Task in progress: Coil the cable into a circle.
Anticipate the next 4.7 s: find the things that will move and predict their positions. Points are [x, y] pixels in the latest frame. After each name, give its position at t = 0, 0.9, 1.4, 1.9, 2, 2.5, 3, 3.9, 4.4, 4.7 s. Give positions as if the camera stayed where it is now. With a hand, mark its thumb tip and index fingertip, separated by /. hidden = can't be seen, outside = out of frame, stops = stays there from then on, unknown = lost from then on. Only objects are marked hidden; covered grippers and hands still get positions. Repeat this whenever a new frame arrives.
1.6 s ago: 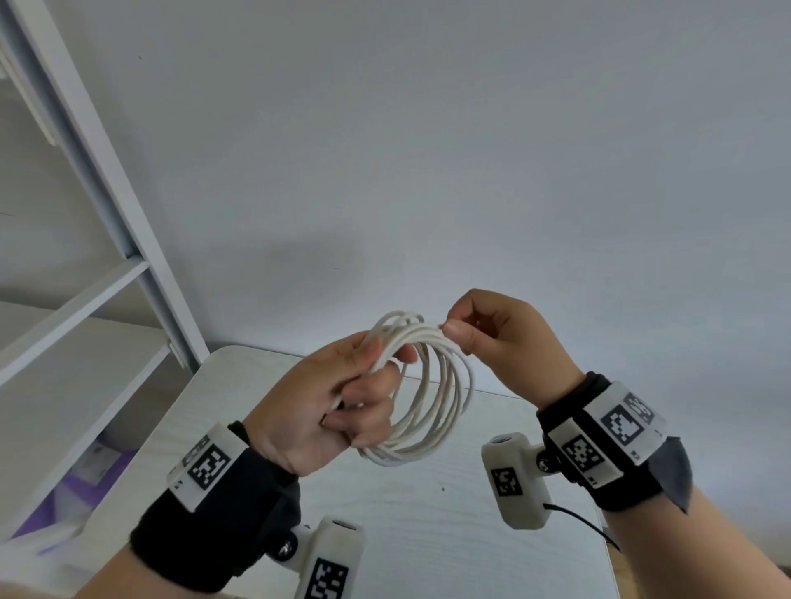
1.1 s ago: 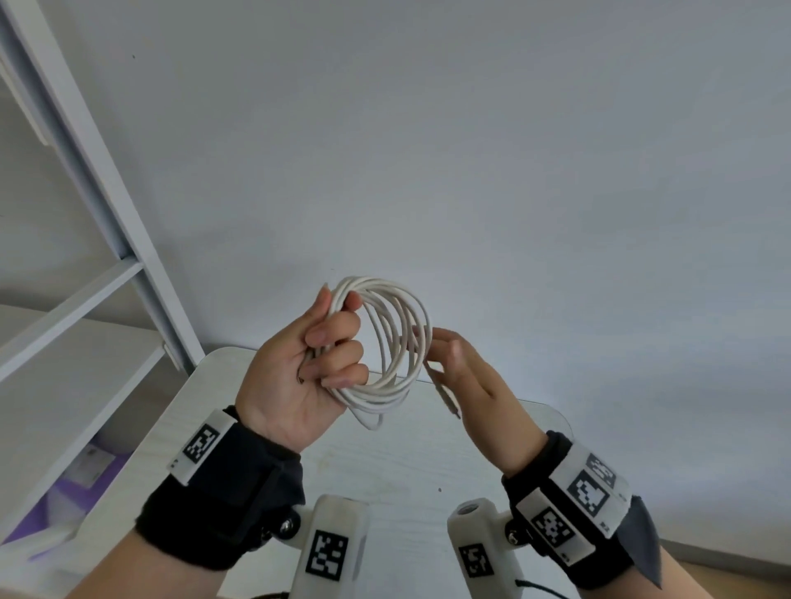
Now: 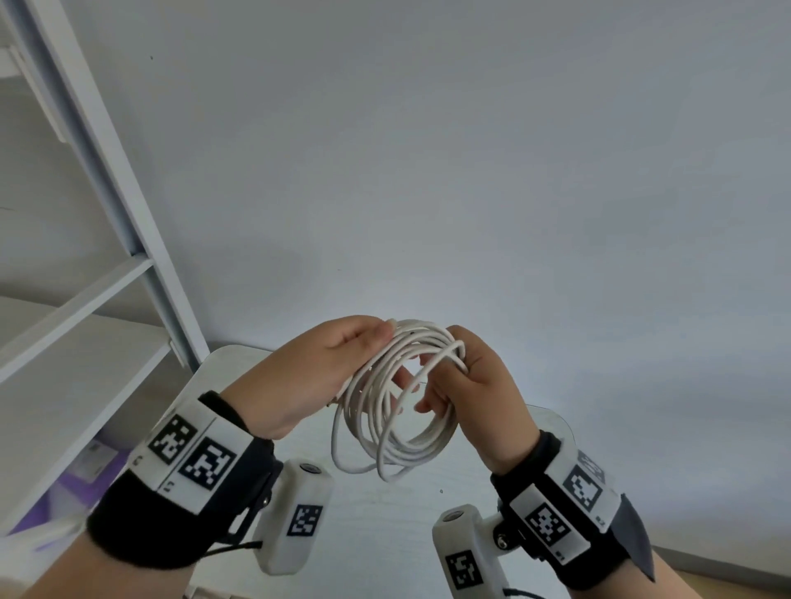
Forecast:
white coiled cable: [399, 395] [423, 378] [434, 342] [434, 348] [422, 353] [391, 353] [366, 381] [368, 395] [355, 396] [374, 393]
left hand: [393, 319]/[415, 354] [380, 320]/[397, 346] [332, 291]/[364, 298] [408, 310]/[367, 257] [454, 357]/[389, 257] [370, 322]/[378, 337] [364, 328]/[337, 345] [349, 343]/[357, 373] [342, 331]/[321, 382] [359, 355]/[364, 373]
right hand: [429, 362]/[431, 372] [463, 352]/[454, 350] [465, 312]/[455, 310] [460, 307]/[454, 305] [448, 315]/[440, 310] [421, 332]/[415, 325] [373, 368]/[368, 353] [390, 358]/[383, 359] [362, 381]/[379, 377] [391, 378]/[413, 375]

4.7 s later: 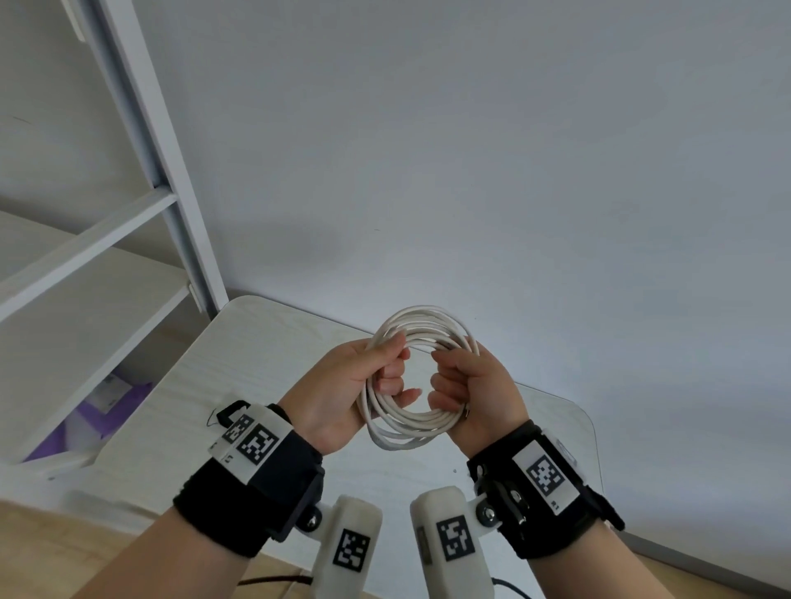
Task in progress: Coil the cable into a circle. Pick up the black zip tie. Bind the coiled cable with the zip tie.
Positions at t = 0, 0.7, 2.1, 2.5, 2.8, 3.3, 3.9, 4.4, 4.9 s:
white coiled cable: [418, 377] [333, 418] [291, 452] [257, 462] [230, 478] [186, 502] [215, 480] [323, 421] [477, 424]
black strap zip tie: [232, 414] [232, 414] [232, 414] [232, 414] [232, 414] [232, 416] [286, 359] [428, 317] [517, 326]
left hand: [408, 333]/[411, 354] [314, 381]/[314, 402] [266, 424]/[265, 426] [237, 419]/[234, 437] [205, 439]/[199, 457] [161, 459]/[149, 482] [215, 432]/[203, 447] [337, 367]/[332, 381] [504, 357]/[515, 361]
right hand: [435, 361]/[463, 362] [338, 408]/[334, 402] [298, 420]/[300, 423] [255, 433]/[255, 436] [238, 405]/[230, 429] [244, 399]/[241, 414] [308, 366]/[292, 356] [431, 321]/[432, 304] [494, 322]/[501, 319]

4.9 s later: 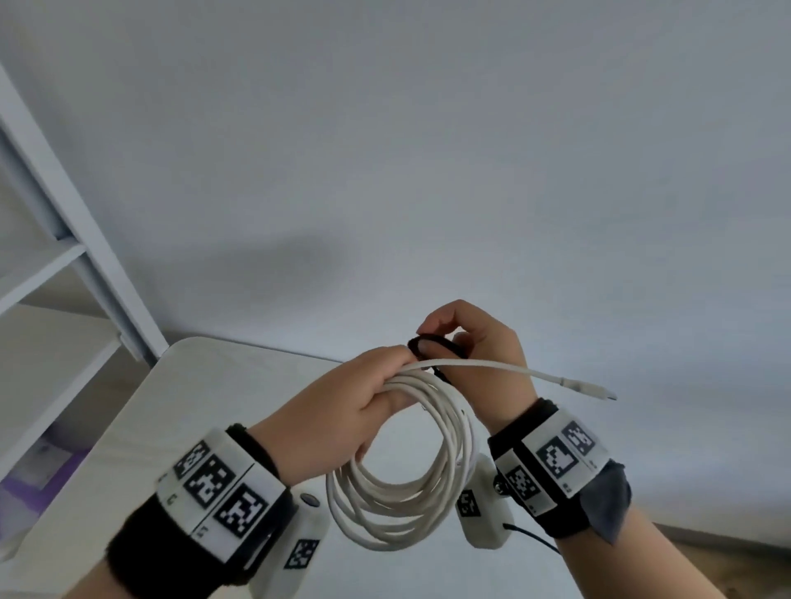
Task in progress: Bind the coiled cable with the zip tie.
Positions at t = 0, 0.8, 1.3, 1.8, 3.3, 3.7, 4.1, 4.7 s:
white coiled cable: [402, 459] [416, 446] [410, 402] [403, 397] [384, 453] [380, 460] [383, 452] [369, 415]
black strap zip tie: [434, 348] [432, 338] [412, 367] [397, 348] [411, 370] [429, 376] [419, 372] [374, 365]
left hand: [423, 383]/[435, 385] [422, 375]/[429, 377] [404, 330]/[406, 340] [389, 327]/[388, 345] [407, 387]/[422, 386] [404, 402]/[411, 396] [404, 391]/[403, 392] [365, 349]/[369, 355]
right hand: [418, 344]/[421, 341] [419, 342]/[427, 347] [407, 380]/[401, 385] [415, 406]/[393, 376] [429, 359]/[393, 344] [449, 336]/[427, 334] [422, 357]/[408, 346] [400, 394]/[415, 398]

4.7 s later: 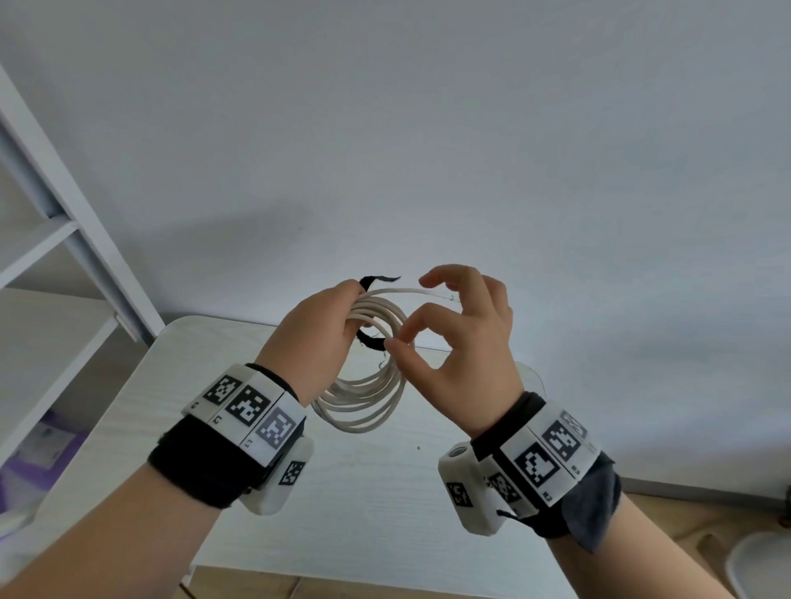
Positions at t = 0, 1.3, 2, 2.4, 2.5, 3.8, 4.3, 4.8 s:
white coiled cable: [363, 363] [376, 391] [383, 397] [390, 396] [390, 396] [393, 395] [381, 404] [377, 400]
black strap zip tie: [366, 309] [390, 334] [400, 342] [404, 340] [406, 337] [405, 324] [396, 346] [390, 344]
left hand: [357, 303]/[361, 309] [381, 331]/[385, 346] [399, 351]/[404, 320] [406, 344]/[398, 328] [406, 342]/[401, 328] [393, 331]/[413, 327] [407, 342]/[403, 340] [394, 345]/[364, 339]
right hand: [390, 334]/[404, 338] [392, 330]/[387, 331] [395, 330]/[403, 303] [403, 326]/[405, 322] [407, 314]/[407, 322] [422, 294]/[427, 293] [405, 330]/[400, 332] [404, 339]/[400, 340]

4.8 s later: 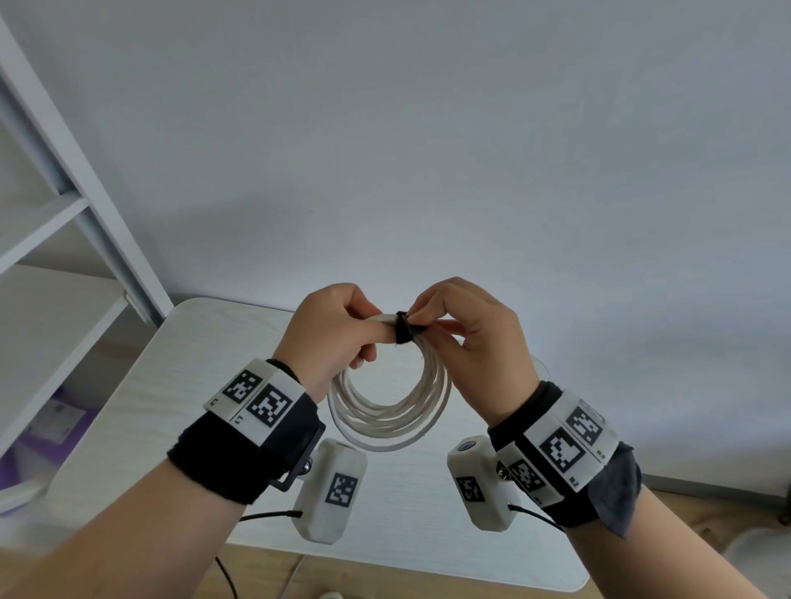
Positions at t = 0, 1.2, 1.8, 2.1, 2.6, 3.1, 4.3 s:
white coiled cable: [389, 383] [385, 386] [395, 396] [396, 386] [402, 404] [384, 436] [372, 436]
black strap zip tie: [404, 327] [407, 336] [426, 349] [430, 334] [424, 350] [400, 394] [387, 410]
left hand: [408, 328]/[377, 322] [396, 333]/[378, 324] [407, 345]/[390, 335] [417, 328]/[401, 322] [406, 338]/[414, 317] [370, 416]/[370, 393] [373, 409]/[345, 415]
right hand: [418, 323]/[415, 324] [403, 344]/[400, 323] [411, 349]/[418, 349] [416, 344]/[408, 305] [407, 350]/[401, 331] [389, 395]/[385, 394] [372, 417]/[387, 383]

